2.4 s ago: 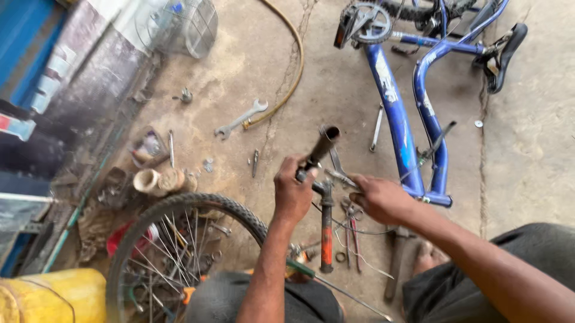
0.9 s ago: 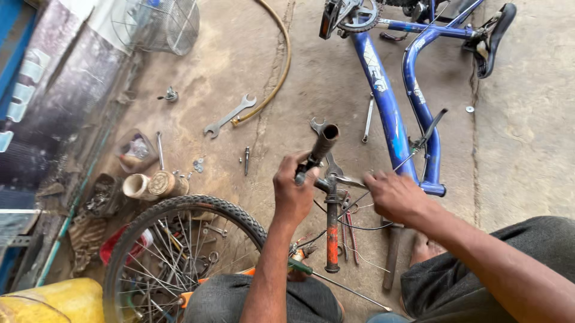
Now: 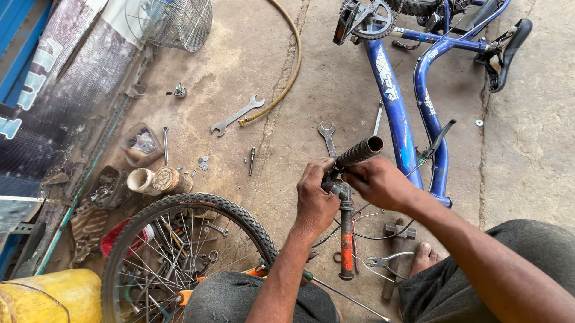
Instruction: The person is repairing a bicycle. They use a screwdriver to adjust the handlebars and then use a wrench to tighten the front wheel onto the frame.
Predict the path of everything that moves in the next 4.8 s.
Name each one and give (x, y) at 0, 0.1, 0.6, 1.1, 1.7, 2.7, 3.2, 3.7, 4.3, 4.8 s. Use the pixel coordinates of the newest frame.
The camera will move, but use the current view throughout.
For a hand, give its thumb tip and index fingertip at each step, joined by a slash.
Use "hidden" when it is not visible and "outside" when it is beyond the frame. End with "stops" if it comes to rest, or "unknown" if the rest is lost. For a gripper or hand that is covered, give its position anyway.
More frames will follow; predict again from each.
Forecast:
handlebar with black grips and orange stem: (340, 186) (341, 183) (345, 185) (353, 179) (347, 178) (351, 175) (347, 177) (344, 179) (343, 180) (341, 187)
black brake lever with cable: (327, 183) (330, 182) (333, 180) (344, 178) (338, 179) (336, 179) (331, 183) (329, 185) (328, 186) (325, 198)
left hand: (333, 183)/(332, 158) (337, 177)/(332, 155) (339, 182)/(334, 156) (342, 185)/(342, 157) (340, 180)/(336, 156) (330, 168)/(339, 154) (324, 162)/(327, 168) (324, 166)/(327, 164) (322, 167)/(325, 167) (317, 161)/(318, 161)
right hand: (346, 177)/(349, 178) (347, 173)/(350, 168) (351, 174)/(350, 170) (355, 170)/(353, 168) (354, 167)/(351, 158) (368, 160)/(356, 159) (352, 169)/(346, 165) (348, 172)/(343, 166) (348, 172)/(344, 165) (356, 163)/(337, 170)

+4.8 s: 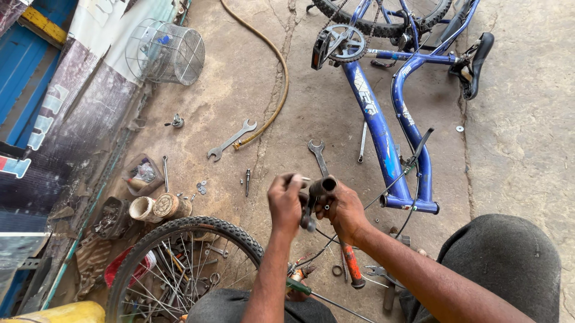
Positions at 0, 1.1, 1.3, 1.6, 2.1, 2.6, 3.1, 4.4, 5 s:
handlebar with black grips and orange stem: (322, 202) (328, 193) (329, 198) (322, 194) (314, 195) (286, 179) (286, 184) (297, 195) (339, 261)
black brake lever with cable: (308, 214) (305, 198) (313, 198) (305, 193) (294, 198) (261, 191) (249, 188) (276, 196) (273, 190)
short green-handled screwdriver: hidden hidden hidden hidden hidden (409, 165) (456, 157) (348, 179) (361, 201)
left hand: (298, 178)/(299, 178) (312, 199)/(310, 164) (315, 201)/(318, 172) (309, 195)/(308, 166) (306, 198)/(302, 167) (267, 181)/(253, 161) (267, 186)/(259, 165) (286, 198)/(282, 173) (326, 270)/(354, 250)
right hand: (333, 177)/(317, 185) (330, 191)/(334, 189) (341, 205)/(346, 204) (363, 231)/(359, 228) (424, 154)/(421, 151) (408, 173)/(406, 166) (404, 238)/(410, 238) (346, 186)/(347, 177) (341, 126)/(351, 125)

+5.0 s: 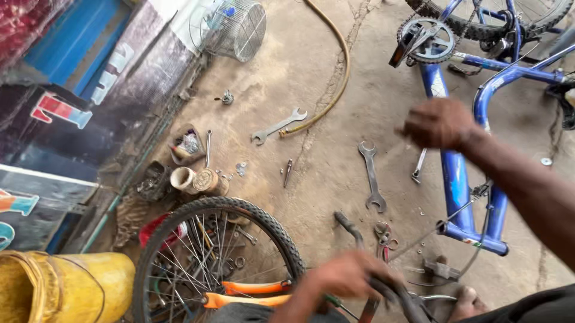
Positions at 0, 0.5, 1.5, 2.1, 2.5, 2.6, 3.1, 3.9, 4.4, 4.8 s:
handlebar with black grips and orange stem: (377, 278) (337, 172) (339, 173) (348, 173) (346, 174) (343, 175) (340, 169) (332, 200) (332, 203) (334, 223)
black brake lever with cable: (319, 187) (317, 181) (325, 186) (323, 188) (318, 191) (313, 189) (314, 182) (292, 208) (290, 205) (302, 227)
short green-handled screwdriver: (414, 219) (422, 241) (320, 258) (348, 245) (401, 216) (400, 211) (371, 221) hidden hidden hidden
left hand: (362, 284)/(397, 270) (334, 188)/(324, 166) (338, 184)/(316, 158) (344, 193)/(330, 166) (341, 200)/(329, 166) (339, 201)/(328, 167) (331, 192)/(326, 182) (321, 205)/(316, 194) (313, 200)/(312, 197) (296, 226)/(298, 221)
right hand: (404, 130)/(416, 131) (408, 215)/(400, 204) (324, 232)/(314, 226) (348, 231)/(338, 227) (385, 211)/(369, 209) (388, 204)/(373, 206) (354, 226)/(359, 217) (325, 211)/(326, 204) (326, 210)/(329, 208) (323, 239)/(329, 230)

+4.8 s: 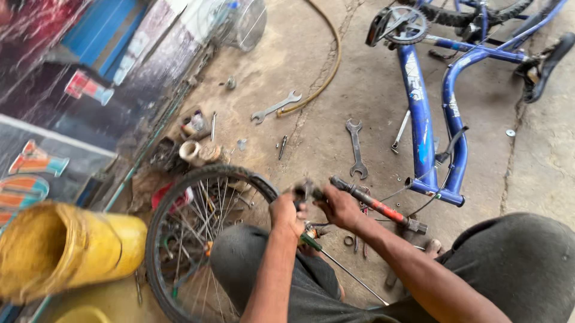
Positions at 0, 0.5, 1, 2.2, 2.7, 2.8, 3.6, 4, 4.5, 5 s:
handlebar with black grips and orange stem: (327, 190) (371, 145) (509, 104) (381, 156) (354, 157) (342, 155) (300, 154) (256, 86) (241, 101) (241, 101)
black brake lever with cable: (299, 196) (297, 191) (308, 157) stops
short green-handled screwdriver: hidden (365, 177) (545, 140) (404, 174) (398, 174) (400, 173) (420, 170) (431, 171) (415, 172) (398, 202)
left hand: (293, 191)/(295, 189) (305, 189)/(303, 186) (364, 169)/(352, 153) (388, 161)/(390, 164) (362, 159)/(365, 169) (351, 155)/(355, 165) (312, 157)/(313, 161) (265, 98)/(268, 100) (279, 131)/(285, 133) (350, 187)/(344, 176)
right hand: (317, 204)/(322, 197) (364, 144)/(367, 143) outside/(566, 112) (433, 138)/(409, 143) (394, 142)/(385, 144) (392, 146)/(388, 145) (414, 145)/(409, 143) (421, 147)/(418, 145) (404, 148)/(402, 145) (384, 182)/(383, 185)

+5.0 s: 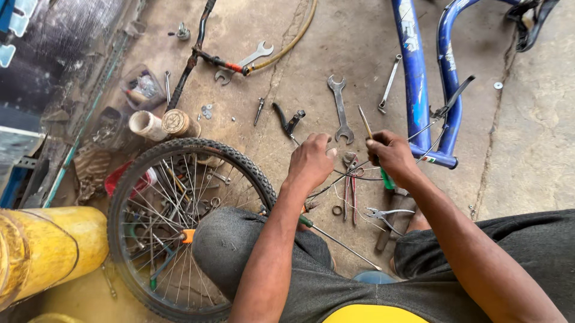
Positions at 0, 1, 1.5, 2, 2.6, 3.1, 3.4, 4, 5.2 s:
short green-handled screwdriver: (379, 160) (361, 136) (291, 120) stops
bicycle wheel with orange fork: (187, 233) (187, 233) (187, 233) (187, 233) (187, 233) (187, 233) (187, 233) (177, 218) (218, 104)
left hand: (333, 151)/(327, 138) (304, 169)/(296, 155) (300, 172)/(290, 153) (301, 184)/(289, 160) (244, 194)/(231, 179) (128, 280)/(109, 265) (132, 250)/(122, 242) (201, 241)/(201, 245) (173, 212)/(168, 209)
right hand: (368, 142)/(367, 144) (364, 125)/(364, 125) (302, 151)/(300, 148) (297, 150)/(297, 147) (262, 157)/(259, 156) (220, 185)/(221, 185) (247, 223)/(247, 218) (222, 224)/(225, 210) (261, 130)/(264, 128)

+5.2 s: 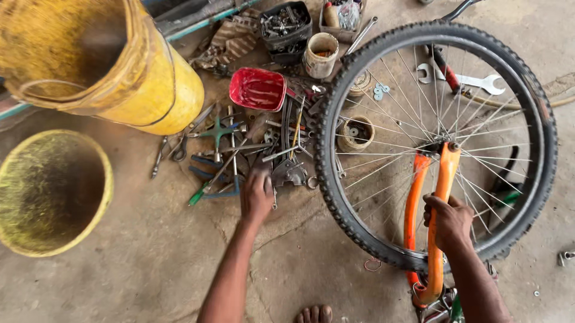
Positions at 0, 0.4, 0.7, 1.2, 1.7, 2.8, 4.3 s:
bicycle wheel with orange fork: (442, 148) (445, 153) (451, 162) (455, 169) (494, 204) (457, 173) (466, 172)
silver ring wrench: hidden hidden hidden hidden (261, 183) (419, 202) (475, 213)
red plastic container: (257, 89) (257, 89) (257, 89) (267, 109) (257, 117) stops
T-wrench with blue handle: (234, 161) (234, 161) (234, 161) (247, 164) (247, 197) stops
left hand: (269, 178)/(268, 171) (280, 135)/(282, 126) (274, 151)/(271, 150) (248, 184)/(245, 188) (255, 213)/(250, 204) (417, 242)/(428, 252) (416, 238)/(425, 266)
right hand: (426, 198)/(429, 199) (435, 202)/(438, 208) (431, 209)/(436, 218) (418, 216)/(432, 220) (500, 295)/(496, 282) (434, 187)/(428, 181) (500, 243)/(483, 242)

